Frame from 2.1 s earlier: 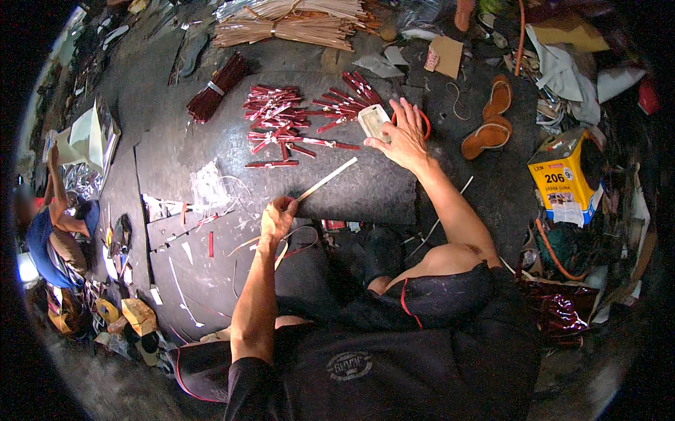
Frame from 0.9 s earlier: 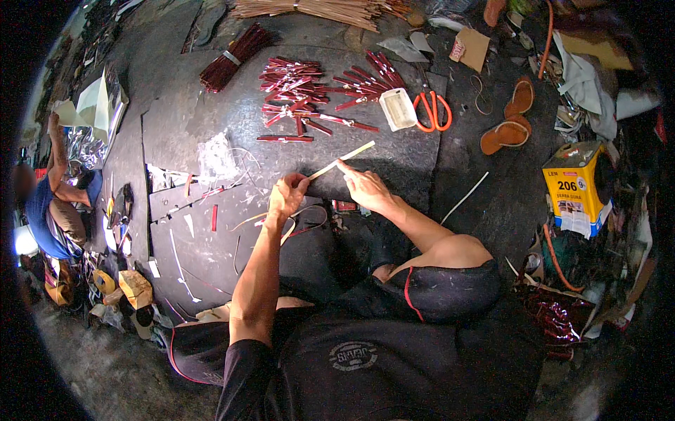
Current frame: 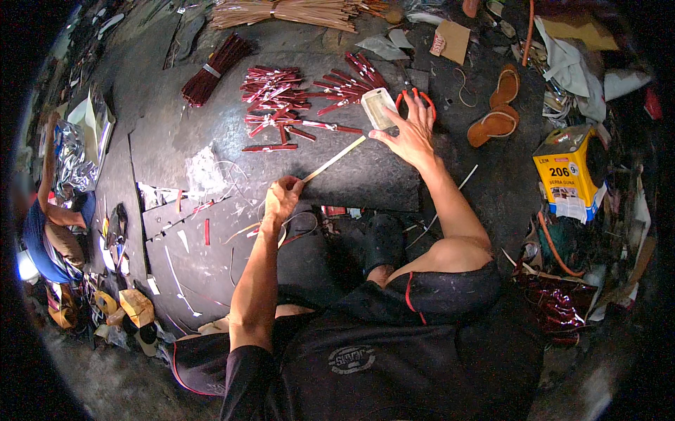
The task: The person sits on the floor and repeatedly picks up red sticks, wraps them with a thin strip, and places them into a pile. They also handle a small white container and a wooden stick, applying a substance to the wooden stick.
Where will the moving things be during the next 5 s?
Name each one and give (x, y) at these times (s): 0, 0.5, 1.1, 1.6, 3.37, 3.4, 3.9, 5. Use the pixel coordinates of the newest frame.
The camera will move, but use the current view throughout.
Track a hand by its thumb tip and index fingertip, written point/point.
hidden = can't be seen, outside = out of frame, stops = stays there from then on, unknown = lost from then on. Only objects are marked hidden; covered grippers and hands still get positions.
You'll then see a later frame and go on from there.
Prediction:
long thin tan strip: (319, 171) (320, 170) (320, 170) (320, 171) (308, 176) stops
left hand: (302, 182)/(298, 183) (303, 183)/(300, 183) (303, 183)/(299, 183) (300, 185)/(297, 187) (282, 193)/(281, 187) (282, 193)/(281, 187) (278, 195)/(276, 188) (282, 189)/(288, 182)
right hand: (373, 136)/(387, 106) (378, 127)/(392, 120) (336, 181)/(330, 158) (345, 184)/(338, 157) (334, 188)/(330, 165) (331, 189)/(328, 165) (306, 210)/(291, 185) (335, 152)/(319, 136)

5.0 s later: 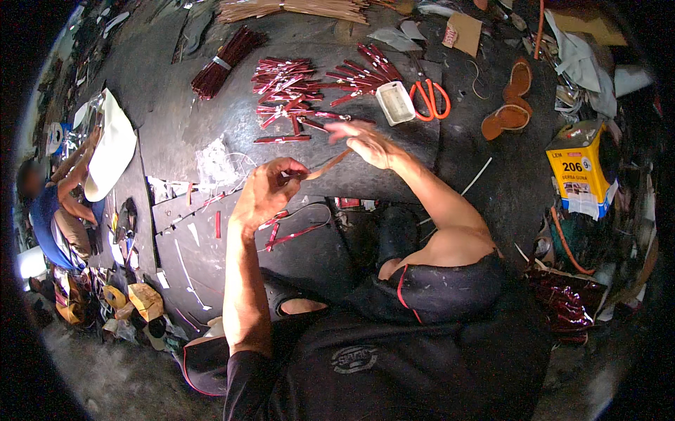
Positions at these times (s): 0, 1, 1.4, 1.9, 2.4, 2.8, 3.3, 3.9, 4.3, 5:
long thin tan strip: (325, 167) (387, 158) stops
left hand: (295, 181)/(301, 173) (338, 176)/(334, 176) (336, 176)/(332, 175) (335, 176)/(334, 175) stops
right hand: (348, 143)/(331, 128) (404, 131)/(414, 102) (384, 126)/(398, 104) (436, 147)/(434, 131) (419, 170)/(420, 149) (384, 185)/(379, 158) (418, 173)/(419, 148) (386, 130)/(397, 96) (385, 122)/(396, 97) (391, 183)/(391, 159)

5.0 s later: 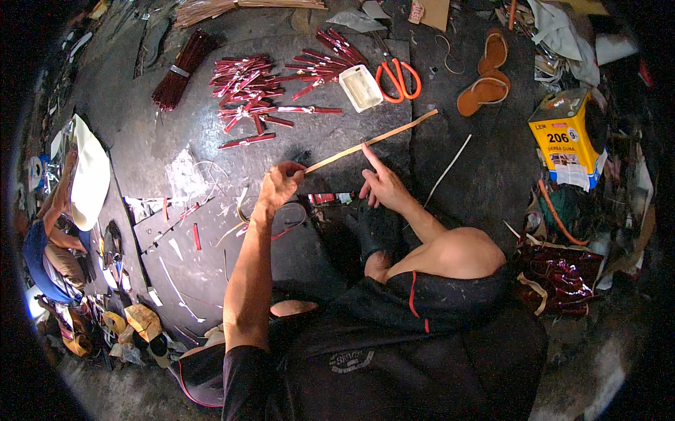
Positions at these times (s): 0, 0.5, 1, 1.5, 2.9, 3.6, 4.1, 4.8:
long thin tan strip: (360, 146) (355, 150) (361, 146) (370, 147) (393, 123) stops
left hand: (302, 173)/(302, 170) (292, 178)/(292, 173) (290, 179)/(292, 176) (313, 171)/(318, 168) (322, 161)/(318, 160) (319, 162)/(314, 160) stops
right hand: (366, 173)/(364, 147) (326, 192)/(322, 162) (389, 146)/(402, 126) (425, 121)/(442, 118) (382, 97)/(390, 88) (371, 159)/(368, 135) (349, 176)/(345, 145) (374, 163)/(371, 136)

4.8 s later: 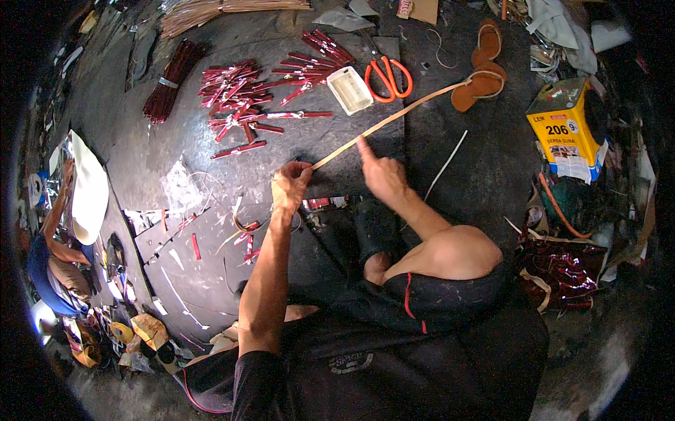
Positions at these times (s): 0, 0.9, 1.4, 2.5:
left hand: (309, 169)/(307, 167) (307, 168)/(304, 167) (277, 170)/(278, 167) (285, 174)/(285, 171)
right hand: (368, 164)/(363, 136) (340, 116)/(352, 89) (362, 152)/(358, 132) (336, 188)/(320, 162)

